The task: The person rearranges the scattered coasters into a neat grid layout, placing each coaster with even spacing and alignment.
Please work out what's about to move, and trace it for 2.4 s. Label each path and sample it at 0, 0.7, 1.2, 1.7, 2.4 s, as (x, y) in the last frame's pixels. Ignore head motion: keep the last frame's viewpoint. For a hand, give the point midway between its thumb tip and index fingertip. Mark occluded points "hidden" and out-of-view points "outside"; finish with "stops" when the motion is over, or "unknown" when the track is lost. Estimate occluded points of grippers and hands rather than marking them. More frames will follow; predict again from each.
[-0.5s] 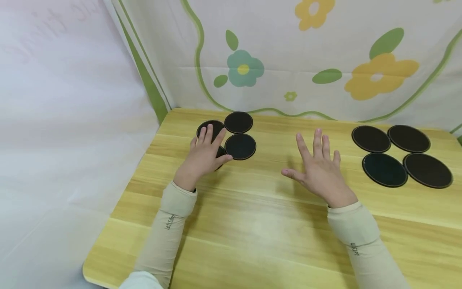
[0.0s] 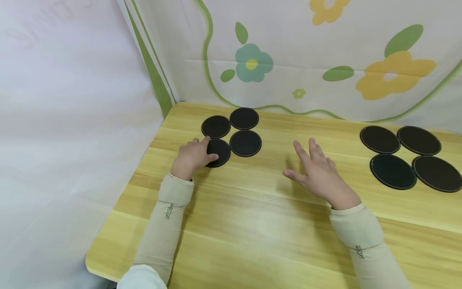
black round coaster: (215, 153) (230, 153) (240, 160) (235, 151) (226, 123)
black round coaster: (245, 143) (260, 142) (263, 141) stops
left hand: (213, 146) (231, 151) (237, 150) (228, 139) (214, 112)
right hand: (291, 156) (284, 163) (280, 165) (280, 166) (284, 161)

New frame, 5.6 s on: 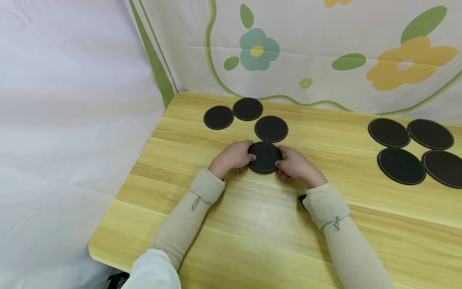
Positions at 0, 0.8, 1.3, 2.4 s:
left hand: (256, 149) (256, 149) (256, 149) (256, 134)
right hand: (278, 154) (277, 155) (277, 155) (299, 127)

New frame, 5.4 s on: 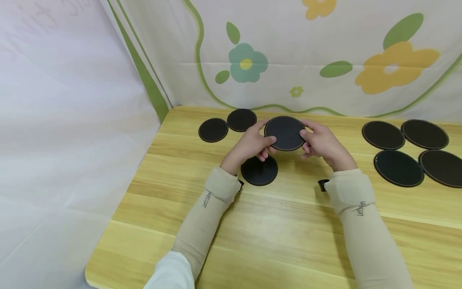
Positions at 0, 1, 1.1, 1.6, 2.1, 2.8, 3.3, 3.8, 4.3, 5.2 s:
black round coaster: (284, 133) (298, 152) (299, 153) (304, 164) (303, 170) (299, 174) stops
black round coaster: (213, 130) (213, 130) (213, 130) (213, 130) (213, 130) (213, 130) (213, 130) (213, 130) (214, 133) (246, 143)
black round coaster: (242, 120) (242, 120) (242, 120) (242, 120) (242, 120) (242, 120) (242, 120) (242, 120) (242, 120) (266, 123)
left hand: (274, 127) (283, 148) (283, 150) (283, 158) (284, 165) (285, 165) (284, 163) (232, 134) (224, 136) (241, 142)
right hand: (299, 124) (313, 142) (314, 143) (317, 152) (315, 158) (314, 164) (313, 163) (314, 159) (312, 160) (278, 145)

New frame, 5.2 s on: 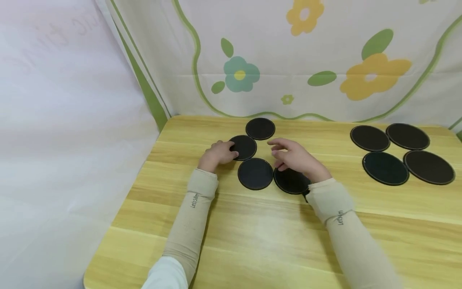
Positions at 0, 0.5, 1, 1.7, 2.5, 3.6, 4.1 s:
black round coaster: (242, 148) (238, 147) (239, 146) (243, 133) (266, 145) (323, 165) (342, 161)
left hand: (237, 147) (236, 144) (233, 135) (238, 124) (257, 133) (312, 156) (320, 156)
right hand: (271, 148) (241, 140) (247, 138) (257, 131) (279, 134) (339, 155) (360, 150)

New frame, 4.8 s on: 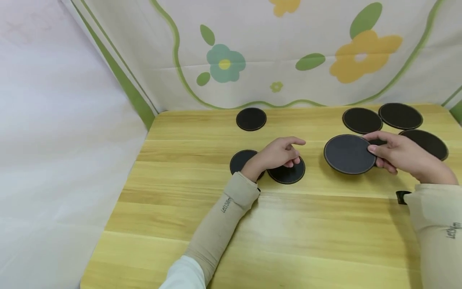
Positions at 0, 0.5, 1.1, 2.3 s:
black round coaster: (350, 154) (338, 161) (327, 166) (328, 167)
dark green round coaster: (380, 149) (380, 149) (380, 149) (361, 146)
left hand: (304, 147) (301, 156) stops
right hand: (368, 142) (353, 148) (341, 158) (362, 144)

